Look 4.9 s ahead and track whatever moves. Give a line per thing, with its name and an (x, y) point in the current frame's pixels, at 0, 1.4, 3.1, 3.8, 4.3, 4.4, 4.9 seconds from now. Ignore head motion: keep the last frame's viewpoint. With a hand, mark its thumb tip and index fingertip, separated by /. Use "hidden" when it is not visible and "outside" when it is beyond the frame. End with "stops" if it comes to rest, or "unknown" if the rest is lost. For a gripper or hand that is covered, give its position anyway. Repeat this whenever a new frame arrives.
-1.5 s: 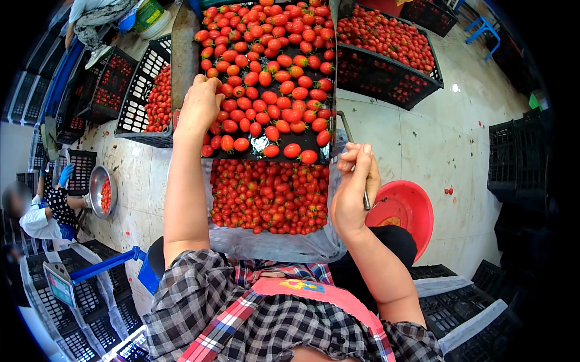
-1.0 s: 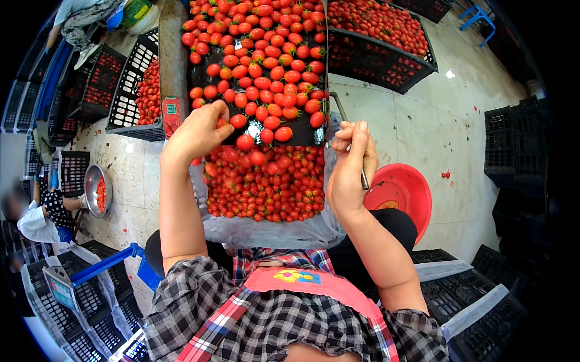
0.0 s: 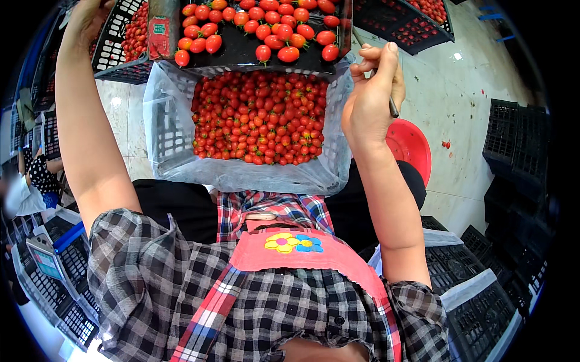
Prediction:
metal lever rod: (381, 77) (412, 62) hidden hidden hidden hidden hidden
left hand: outside (307, 110)/(287, 91) (255, 95)/(253, 89) (244, 103)/(245, 94) (299, 128)/(305, 121) (307, 116)/(317, 99) (248, 159)/(276, 154)
right hand: (395, 49)/(361, 56) (425, 39)/(419, 30) (452, 51)/(436, 35) (434, 20)/(417, 15) (448, 44)/(433, 30) (448, 46)/(431, 32) (440, 41)/(424, 28)

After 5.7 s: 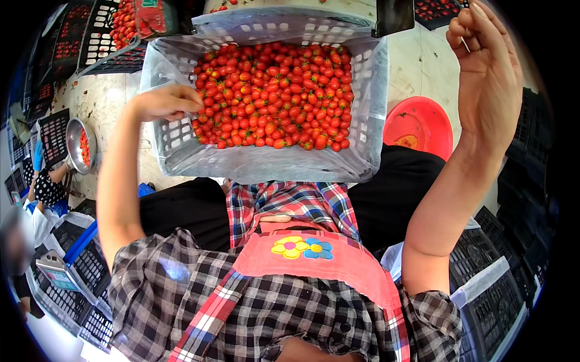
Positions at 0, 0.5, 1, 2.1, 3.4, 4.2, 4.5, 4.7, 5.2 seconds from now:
left hand: (198, 108)/(198, 109) (166, 74)/(172, 72) (200, 144)/(204, 138) (228, 123)/(220, 116) (283, 26)/outside (254, 25)/(232, 5) (256, 24)/(233, 14) (259, 28)/(245, 13) unknown

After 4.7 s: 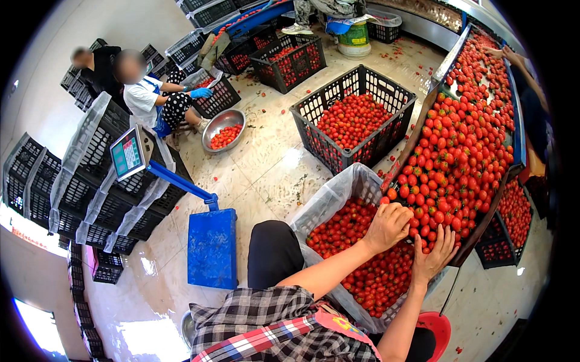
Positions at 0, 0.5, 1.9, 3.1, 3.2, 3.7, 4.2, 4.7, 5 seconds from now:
left hand: (406, 224)/(410, 213) (405, 131)/(410, 125) (400, 189)/(402, 181) (427, 222)/(436, 209) (417, 219)/(423, 205) (412, 218)/(422, 196) (403, 217)/(410, 201) (414, 220)/(425, 199) (413, 219)/(417, 208)
right hand: (418, 235)/(442, 224) (421, 236)/(442, 228) (420, 238)/(436, 231) (422, 237)/(434, 232) (421, 236)/(431, 233) (423, 236)/(433, 231) (422, 232)/(437, 227) (422, 238)/(433, 233) (419, 234)/(431, 230)

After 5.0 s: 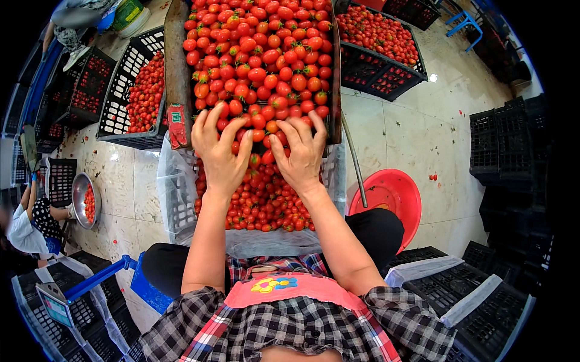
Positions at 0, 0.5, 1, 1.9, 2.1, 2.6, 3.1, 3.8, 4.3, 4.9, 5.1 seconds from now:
red cherry tomato: hidden hidden hidden hidden (251, 83) (124, 70) hidden hidden hidden hidden hidden
left hand: (248, 134)/(242, 120) (287, 115)/(284, 97) (265, 103)/(242, 75) (259, 97)/(244, 75) (256, 84)/(251, 76) (187, 71)/(182, 63) (250, 149)/(245, 145) (267, 97)/(258, 90) (201, 67)/(207, 62) (237, 117)/(229, 103) (229, 124)/(221, 111)
right hand: (273, 138)/(282, 123) (273, 142)/(280, 127) (281, 130)/(294, 108) (278, 135)/(291, 112) (279, 134)/(289, 114) (277, 135)/(289, 114) (284, 133)/(287, 124) (279, 134)/(287, 122) (280, 133)/(291, 120) (278, 136)/(287, 122) (278, 136)/(285, 123)

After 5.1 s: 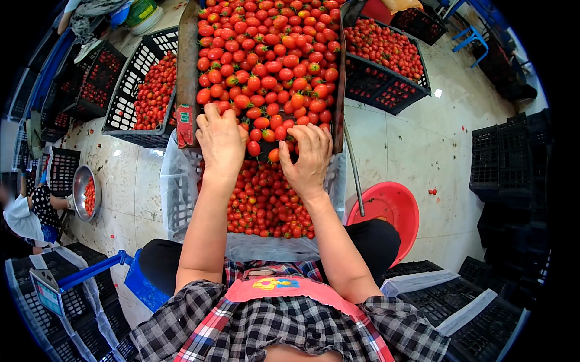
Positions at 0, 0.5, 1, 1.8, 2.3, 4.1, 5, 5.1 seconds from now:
red cherry tomato: (223, 108) (212, 103) hidden hidden hidden hidden hidden hidden
left hand: (237, 128)/(230, 115) (220, 112)/(219, 101) (274, 130)/(265, 112) (274, 122)/(264, 99) (267, 131)/(265, 111) (270, 119)/(261, 92) (276, 122)/(270, 107) (280, 121)/(270, 107)
right hand: (284, 143)/(292, 131) (289, 140)/(309, 120) (275, 145)/(291, 124) (287, 139)/(303, 121) (285, 148)/(297, 129) (285, 139)/(298, 118) (288, 139)/(298, 124) (291, 135)/(306, 117)

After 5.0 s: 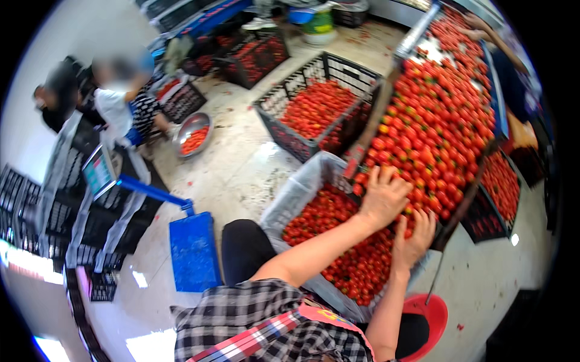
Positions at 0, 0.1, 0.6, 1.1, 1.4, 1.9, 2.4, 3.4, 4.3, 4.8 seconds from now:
left hand: (406, 200)/(409, 187) (409, 201)/(409, 186) (400, 204)/(406, 192) (383, 212)/(386, 199) (372, 201)/(372, 182) (414, 207)/(420, 189) (404, 192)/(411, 178) (377, 194)/(379, 182) (377, 197)/(380, 184) (406, 201)/(409, 188)
right hand: (406, 218)/(419, 211) (409, 217)/(427, 209) (409, 214)/(421, 203) (395, 215)/(408, 206) (406, 217)/(425, 211) (409, 218)/(426, 208) (402, 218)/(419, 207) (408, 215)/(421, 210) (398, 218)/(412, 210) (403, 217)/(418, 212)

